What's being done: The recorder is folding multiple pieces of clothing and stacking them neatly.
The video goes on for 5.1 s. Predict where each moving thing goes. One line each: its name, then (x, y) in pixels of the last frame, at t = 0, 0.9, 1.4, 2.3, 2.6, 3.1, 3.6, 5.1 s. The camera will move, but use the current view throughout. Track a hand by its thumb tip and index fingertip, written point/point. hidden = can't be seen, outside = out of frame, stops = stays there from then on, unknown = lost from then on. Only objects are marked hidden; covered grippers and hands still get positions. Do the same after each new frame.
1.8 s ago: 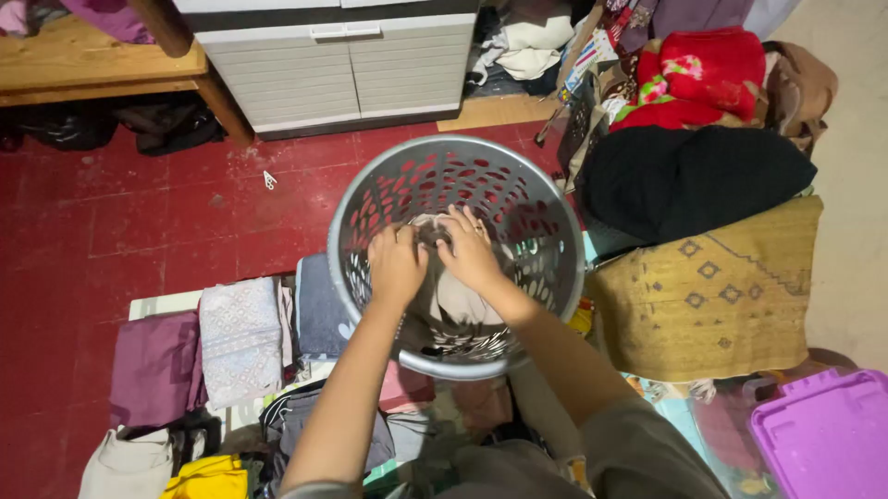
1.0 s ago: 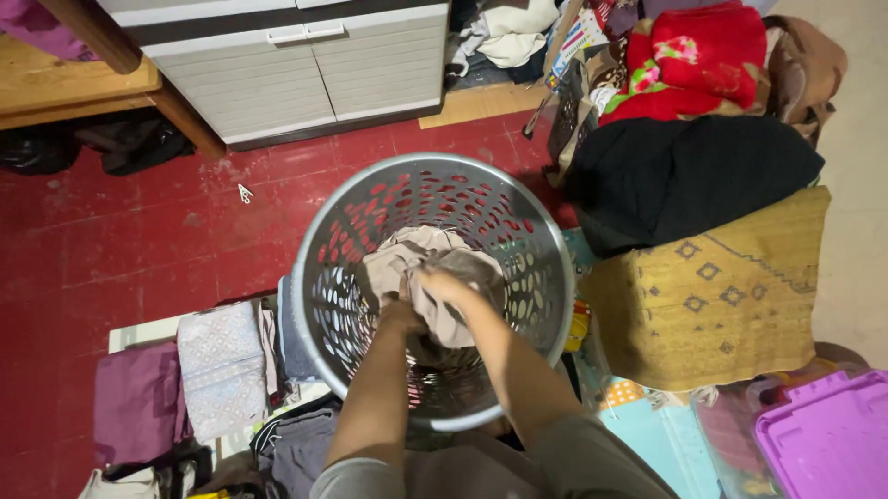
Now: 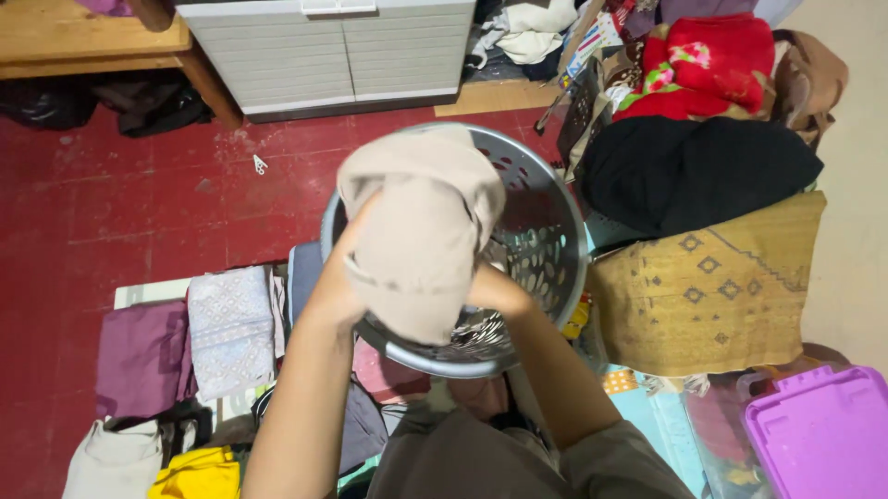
beige long-sleeved shirt: (420, 233) outside outside outside outside (405, 474) outside outside
left hand: (404, 240)/(403, 189) outside outside outside outside outside outside outside
right hand: (441, 294)/(438, 233) (486, 463)/(480, 417) outside/(464, 477) (575, 426)/(557, 429) (534, 496)/(504, 451) (419, 464)/(422, 439) (465, 452)/(451, 441) (464, 497)/(451, 468)

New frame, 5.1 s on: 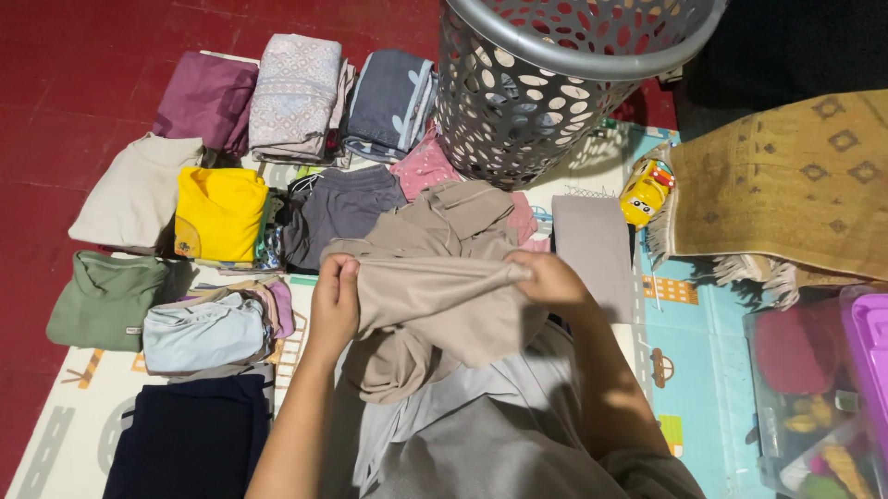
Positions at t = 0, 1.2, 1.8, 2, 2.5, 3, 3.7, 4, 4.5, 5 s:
beige long-sleeved shirt: (437, 288) (449, 275) (442, 285) (441, 282) (468, 280) (454, 291) (484, 269) (494, 266) (465, 293) (452, 285)
left hand: (352, 263)/(357, 267) (242, 232)/(248, 226) (319, 233)/(332, 220) (326, 246)/(324, 225) (425, 264)/(423, 234) (442, 256)/(451, 245) (470, 274)/(423, 204) (419, 254)/(406, 224) (404, 244)/(408, 206) (350, 261)/(357, 226)
right hand: (510, 290)/(504, 264) (673, 216)/(675, 207) (470, 286)/(450, 257) (497, 260)/(471, 241) (531, 215)/(518, 198) (445, 287)/(440, 259) (537, 224)/(514, 205) (585, 201)/(554, 188) (477, 305)/(480, 280) (548, 234)/(510, 229)

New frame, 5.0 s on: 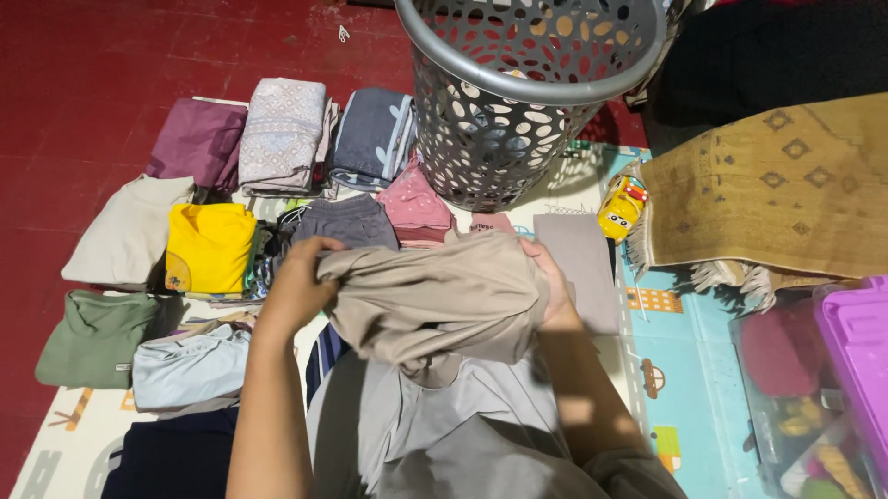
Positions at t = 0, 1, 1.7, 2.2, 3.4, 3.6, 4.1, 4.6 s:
beige long-sleeved shirt: (433, 298) (464, 287) (437, 309) (453, 307) (417, 308) (440, 296) (463, 312) (459, 313)
left hand: (333, 280)/(339, 247) (443, 305)/(412, 284) (365, 247)/(357, 217) (485, 335)/(490, 274) (332, 277)/(327, 260) (339, 268)/(309, 255) (428, 242)/(432, 239) (392, 228)/(417, 224)
right hand: (521, 243)/(486, 241) (502, 273)/(471, 261) (505, 288)/(490, 274) (431, 303)/(417, 280) (508, 244)/(486, 235) (549, 228)/(520, 200) (467, 232)/(468, 216) (452, 267)/(469, 261)

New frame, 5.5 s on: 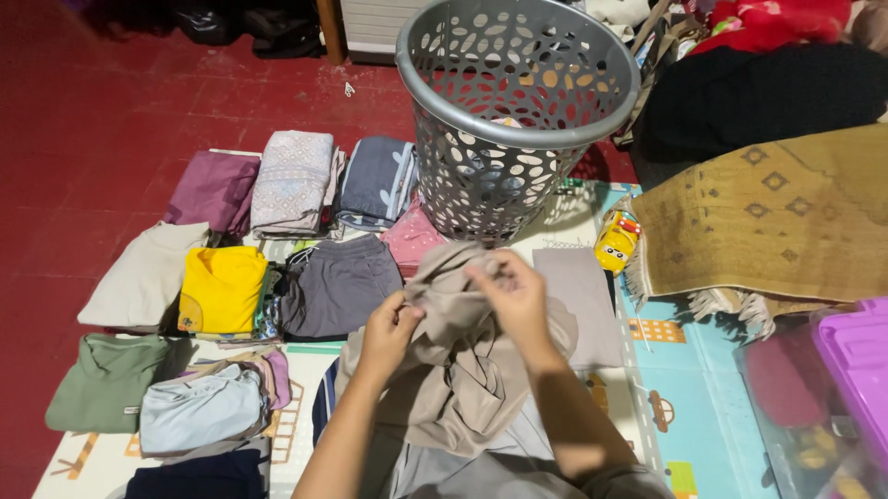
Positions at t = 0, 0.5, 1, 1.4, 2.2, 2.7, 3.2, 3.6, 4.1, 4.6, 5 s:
beige long-sleeved shirt: (455, 349) (444, 338) (448, 356) (446, 359) (440, 360) (443, 351) (463, 330) (462, 356) (450, 359) (449, 361) (460, 311)
left hand: (420, 309)/(412, 314) (337, 281)/(328, 283) (438, 300)/(446, 294) (417, 306)/(410, 270) (398, 292)/(397, 271) (430, 307)/(427, 278) (393, 335)/(372, 303) (368, 326)/(363, 324) (446, 400)/(452, 403) (404, 357)/(384, 323) (336, 264)/(346, 263)
right hand: (471, 276)/(476, 266) (536, 256)/(532, 236) (465, 289)/(475, 273) (482, 288)/(470, 273) (474, 319)/(445, 286) (477, 281)/(473, 262) (600, 267)/(622, 237) (632, 299)/(628, 293) (442, 364)/(442, 332) (518, 312)/(511, 310) (618, 214)/(607, 221)

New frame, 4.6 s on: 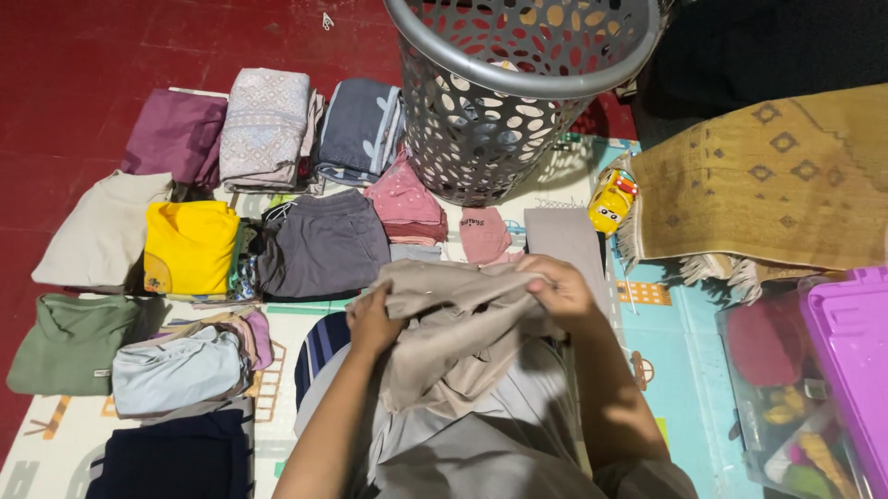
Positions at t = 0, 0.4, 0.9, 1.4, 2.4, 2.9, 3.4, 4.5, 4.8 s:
beige long-sleeved shirt: (451, 326) (466, 278) (498, 256) (481, 169) (411, 279) (418, 283) (417, 284) (417, 283) (424, 280)
left hand: (403, 319)/(382, 284) (332, 224)/(343, 222) (349, 271)/(338, 255) (173, 164)/(169, 172) (370, 293)/(386, 303) (382, 285)/(372, 273) (454, 314)/(422, 285) (440, 315)/(438, 293) (387, 290)/(391, 290)
right hand: (527, 281)/(520, 278) (645, 178)/(631, 186) (766, 116)/(737, 116) outside (457, 291)/(449, 290) (479, 293)/(499, 241) (493, 318)/(500, 253) (500, 317)/(510, 258) (523, 266)/(540, 224)

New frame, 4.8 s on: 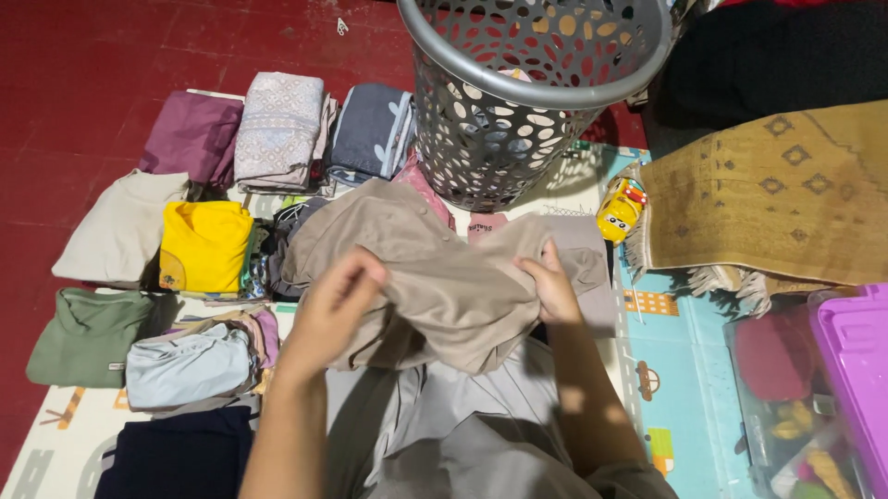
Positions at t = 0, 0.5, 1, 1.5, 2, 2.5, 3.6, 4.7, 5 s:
left hand: (385, 285)/(389, 286) (430, 262)/(441, 271) (455, 306)/(442, 284) (427, 278)/(429, 276) (434, 281)/(434, 281) (428, 277)/(423, 263) (405, 250)/(415, 260) (463, 291)/(455, 277) (460, 295)/(442, 291)
right hand: (522, 266)/(540, 224) (459, 301)/(468, 272) (519, 262)/(501, 238) (467, 290)/(505, 240) (491, 268)/(488, 263) (470, 287)/(467, 237) (457, 279)/(460, 259) (494, 258)/(464, 256) (469, 281)/(457, 237)

